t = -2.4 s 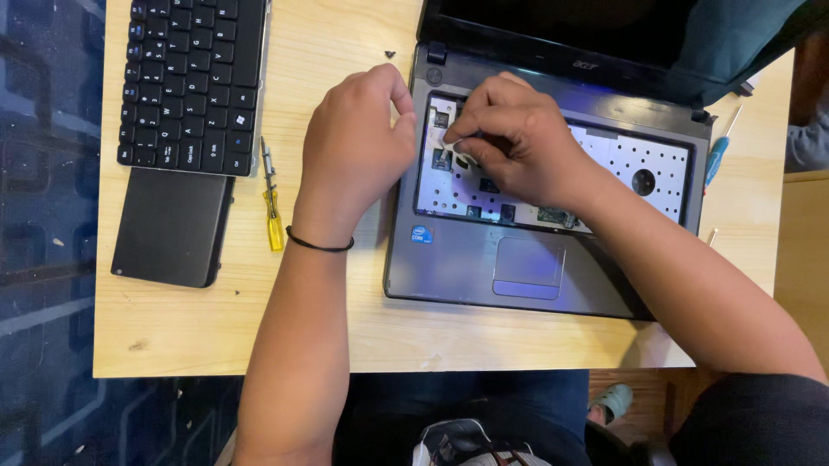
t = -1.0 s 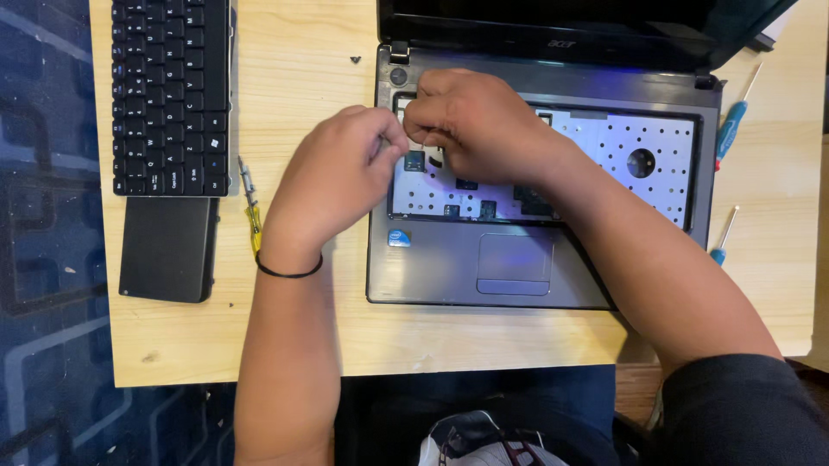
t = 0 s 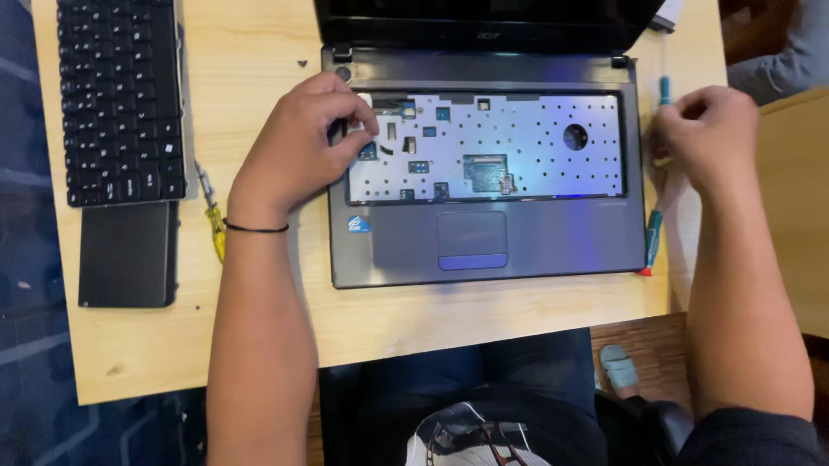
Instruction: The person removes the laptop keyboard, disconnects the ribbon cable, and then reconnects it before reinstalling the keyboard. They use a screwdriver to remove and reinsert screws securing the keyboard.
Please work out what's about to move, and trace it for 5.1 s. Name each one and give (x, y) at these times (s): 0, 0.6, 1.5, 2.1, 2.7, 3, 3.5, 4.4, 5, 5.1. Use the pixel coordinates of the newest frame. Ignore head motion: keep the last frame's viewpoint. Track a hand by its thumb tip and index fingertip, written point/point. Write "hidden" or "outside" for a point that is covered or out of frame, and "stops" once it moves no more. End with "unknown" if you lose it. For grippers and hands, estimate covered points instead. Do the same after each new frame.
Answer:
teal screwdriver with red cap: (665, 93) (476, 106) (413, 96) (408, 95) (411, 92) (421, 81) (736, 95) (637, 142) stops
left hand: (366, 135)/(375, 137) (366, 136)/(373, 138) (369, 134)/(369, 132) (341, 147)/(359, 151) (349, 151)/(362, 153) (350, 149)/(363, 152) (374, 134)/(353, 161) (349, 142)/(353, 159) (337, 150)/(362, 154) (338, 152)/(362, 156)
right hand: (674, 118)/(667, 131) (502, 67)/(509, 79) (432, 60)/(441, 76) (435, 71)/(441, 78) (441, 68)/(447, 74) (462, 48)/(465, 61) (770, 109)/(755, 102) (695, 122)/(694, 119) (365, 140)/(347, 140) (363, 143)/(347, 141)

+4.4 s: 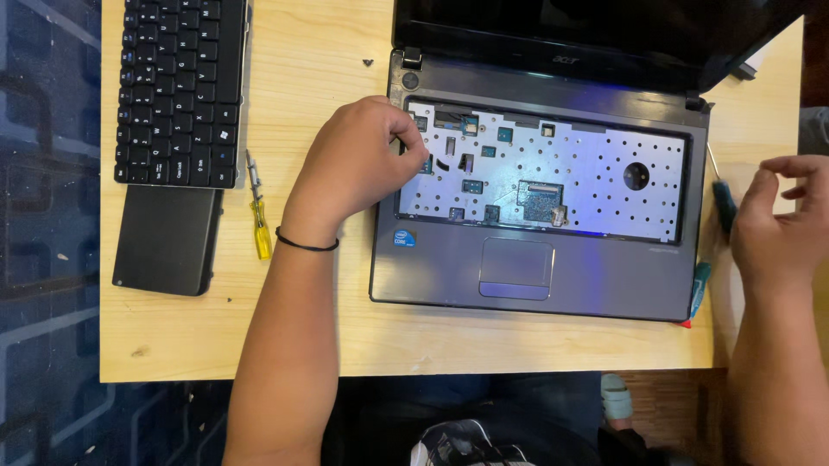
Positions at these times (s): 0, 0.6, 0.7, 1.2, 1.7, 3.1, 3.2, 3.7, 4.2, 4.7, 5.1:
left hand: (412, 149)/(413, 167) (397, 155)/(422, 163) (398, 158)/(421, 165) (396, 160)/(421, 163) (376, 144)/(392, 158) (393, 161)/(428, 157) (393, 162)/(434, 156) (388, 156)/(423, 165) (388, 166)/(413, 162) (390, 178)/(421, 173) (392, 161)/(415, 172)
right hand: (768, 176)/(767, 173) (427, 148)/(410, 147) (425, 151)/(410, 148) (423, 144)/(419, 152) (438, 142)/(421, 163) (433, 145)/(429, 145) (440, 146)/(435, 149) (445, 166)/(421, 163) (449, 160)/(431, 161) (740, 144)/(731, 145) (781, 212)/(785, 196)

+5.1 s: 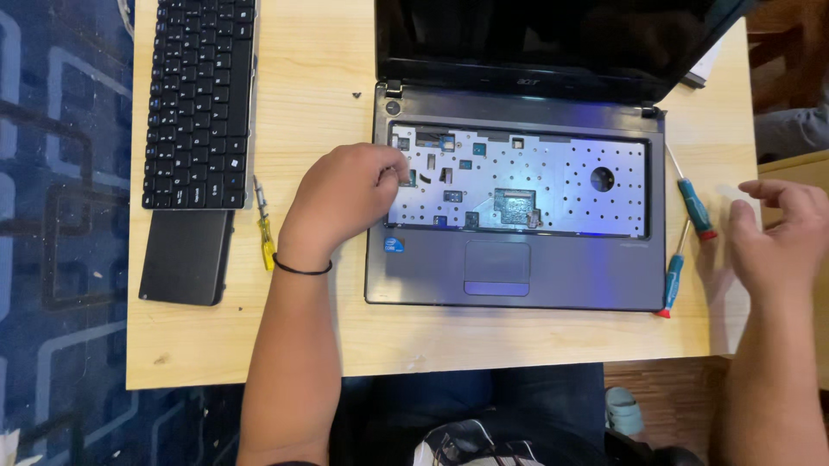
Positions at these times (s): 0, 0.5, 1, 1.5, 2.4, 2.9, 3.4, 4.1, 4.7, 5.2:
gray Acer laptop: (517, 183) (517, 183) (517, 183) (517, 183) (517, 183) (517, 183) (530, 202) stops
left hand: (377, 180)/(398, 188) (385, 185)/(407, 185) (337, 146)/(360, 130) (415, 243)/(412, 202) (416, 242)/(391, 185) (394, 229)/(406, 185) (420, 279)/(412, 224) (546, 241)/(555, 237) (556, 243)/(569, 238) (551, 240)/(568, 233)
right hand: (741, 206)/(742, 191) (721, 204)/(717, 202) (712, 200)/(707, 201) (716, 205)/(712, 200) (540, 225)/(540, 215) (551, 230)/(548, 228) (563, 244)/(561, 244) (559, 240)/(559, 245) (563, 243)/(570, 242) (574, 250)/(565, 243)

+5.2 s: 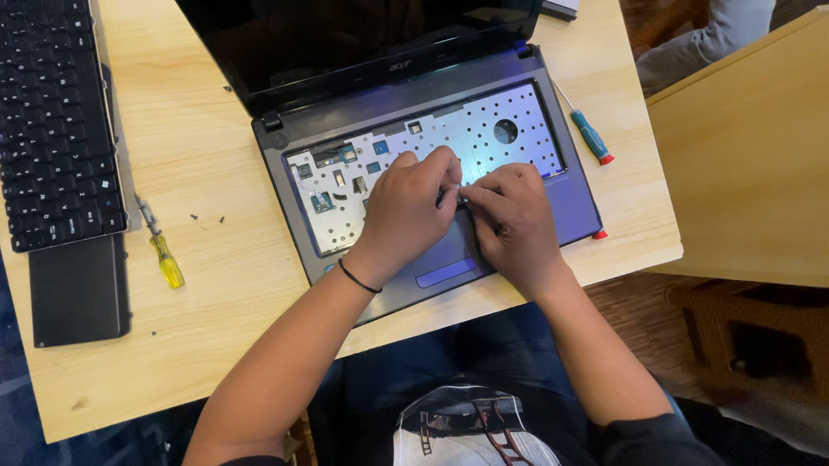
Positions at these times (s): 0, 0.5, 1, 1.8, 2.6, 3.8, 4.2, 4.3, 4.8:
left hand: (445, 193)/(455, 183) (430, 191)/(444, 192) (424, 208)/(441, 200) (427, 211)/(444, 204) (425, 213)/(439, 206) (319, 105)/(343, 93) (341, 111)/(355, 109) (340, 109)/(354, 106) (355, 200)/(364, 180)
right hand: (472, 199)/(460, 193) (465, 191)/(458, 191) (470, 202)/(456, 197) (474, 209)/(455, 195) (485, 216)/(462, 193) (464, 223)/(452, 196) (529, 175)/(543, 133) (530, 174)/(540, 137) (541, 178)/(560, 138)

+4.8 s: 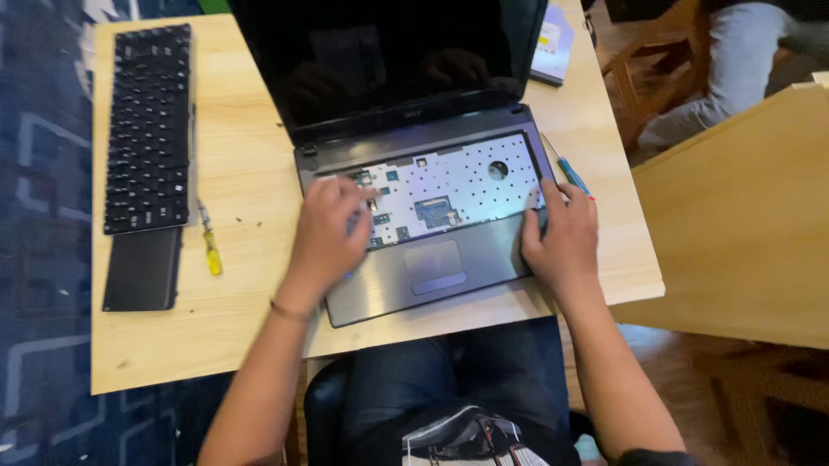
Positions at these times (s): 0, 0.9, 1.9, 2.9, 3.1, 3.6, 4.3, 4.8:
black laptop keyboard: (150, 127) (150, 127) (268, 200) (424, 197) (422, 193) (421, 199) (420, 197) (416, 190)
left hand: (367, 217)/(375, 202) (355, 309)/(339, 265) (264, 307)/(228, 240) (373, 247)/(357, 221) (366, 241)/(359, 216) (384, 259)/(400, 225) (390, 247)/(353, 186) (333, 212)/(300, 157)
right hand: (528, 213)/(542, 180) (484, 237)/(504, 192) (523, 237)/(540, 200) (523, 225)/(509, 207) (522, 222)/(504, 204) (487, 226)/(494, 201) (484, 228)/(502, 152) (519, 173)/(535, 147)

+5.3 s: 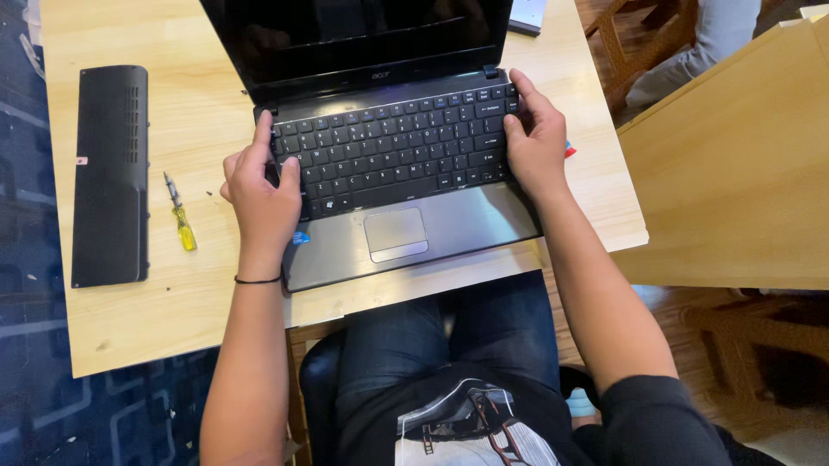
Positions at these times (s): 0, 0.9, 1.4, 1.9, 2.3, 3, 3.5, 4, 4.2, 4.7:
left hand: (292, 164)/(268, 116) (296, 163)/(292, 137) (320, 161)/(308, 134) (386, 151)/(382, 127) (309, 150)/(294, 113) (265, 147)/(246, 112) (323, 201)/(298, 162) (341, 215)/(318, 180) (335, 216)/(316, 185) (327, 212)/(317, 193)
right hand: (511, 120)/(513, 72) (481, 124)/(487, 97) (457, 141)/(470, 105) (456, 139)/(453, 106) (486, 114)/(487, 78) (516, 123)/(528, 76) (489, 156)/(498, 116) (470, 182)/(488, 122) (466, 183)/(482, 123) (461, 186)/(477, 133)

